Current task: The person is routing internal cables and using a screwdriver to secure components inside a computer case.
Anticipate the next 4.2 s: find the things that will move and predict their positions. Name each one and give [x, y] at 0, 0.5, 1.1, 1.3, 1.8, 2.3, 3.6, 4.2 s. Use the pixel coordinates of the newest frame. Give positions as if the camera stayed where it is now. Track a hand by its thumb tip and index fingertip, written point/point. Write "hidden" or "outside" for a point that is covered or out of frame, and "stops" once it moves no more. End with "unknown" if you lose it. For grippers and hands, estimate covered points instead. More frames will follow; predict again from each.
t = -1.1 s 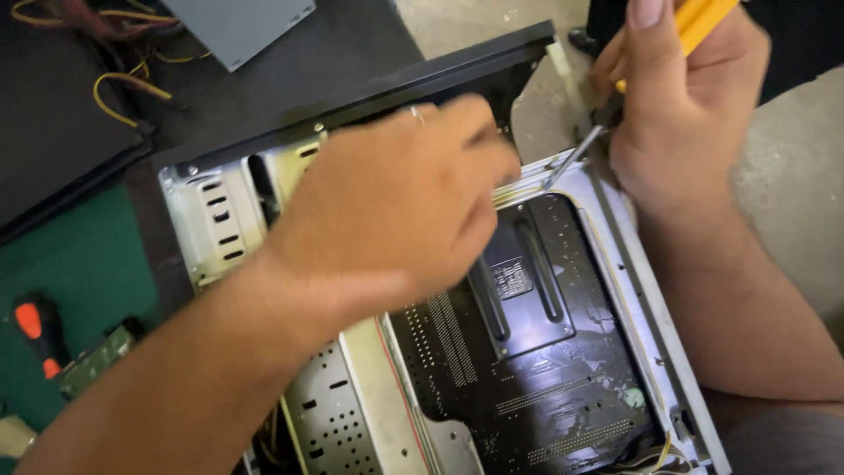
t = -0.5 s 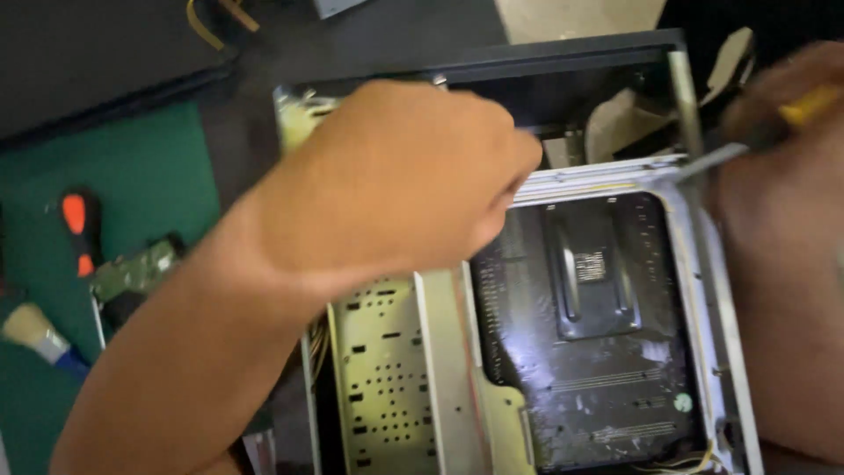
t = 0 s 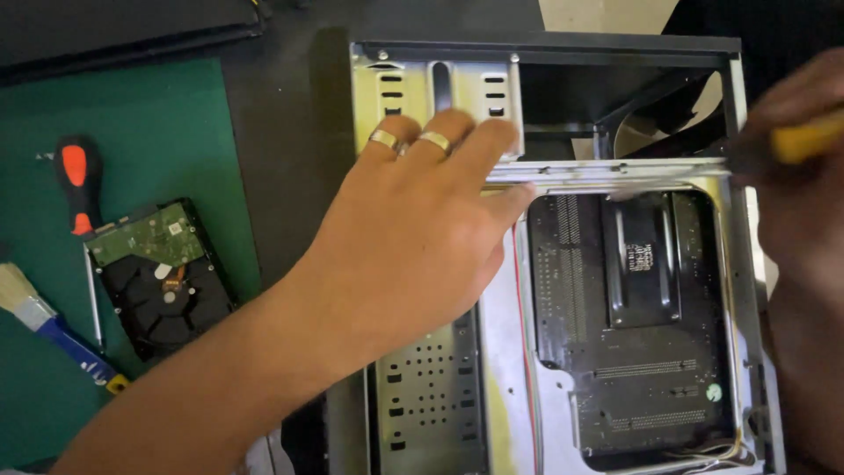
yellow-handled screwdriver: [778, 148] [658, 150] [639, 159] [683, 141] outside outside outside outside
open computer case: [554, 284] [522, 276] [517, 281] [509, 271] [551, 289] [545, 326] [579, 338] [579, 334]
left hand: [489, 210]/[512, 196] [468, 205]/[480, 213] [482, 211]/[487, 212] [471, 204]/[492, 205] [512, 246]/[547, 193] [604, 258]/[630, 214] [688, 264]/[684, 222] [691, 248]/[720, 210]
right hand: [815, 135]/[768, 115] [646, 141]/[653, 113] [621, 139]/[625, 121] [727, 108]/[692, 111] outside/[834, 141] outside outside outside

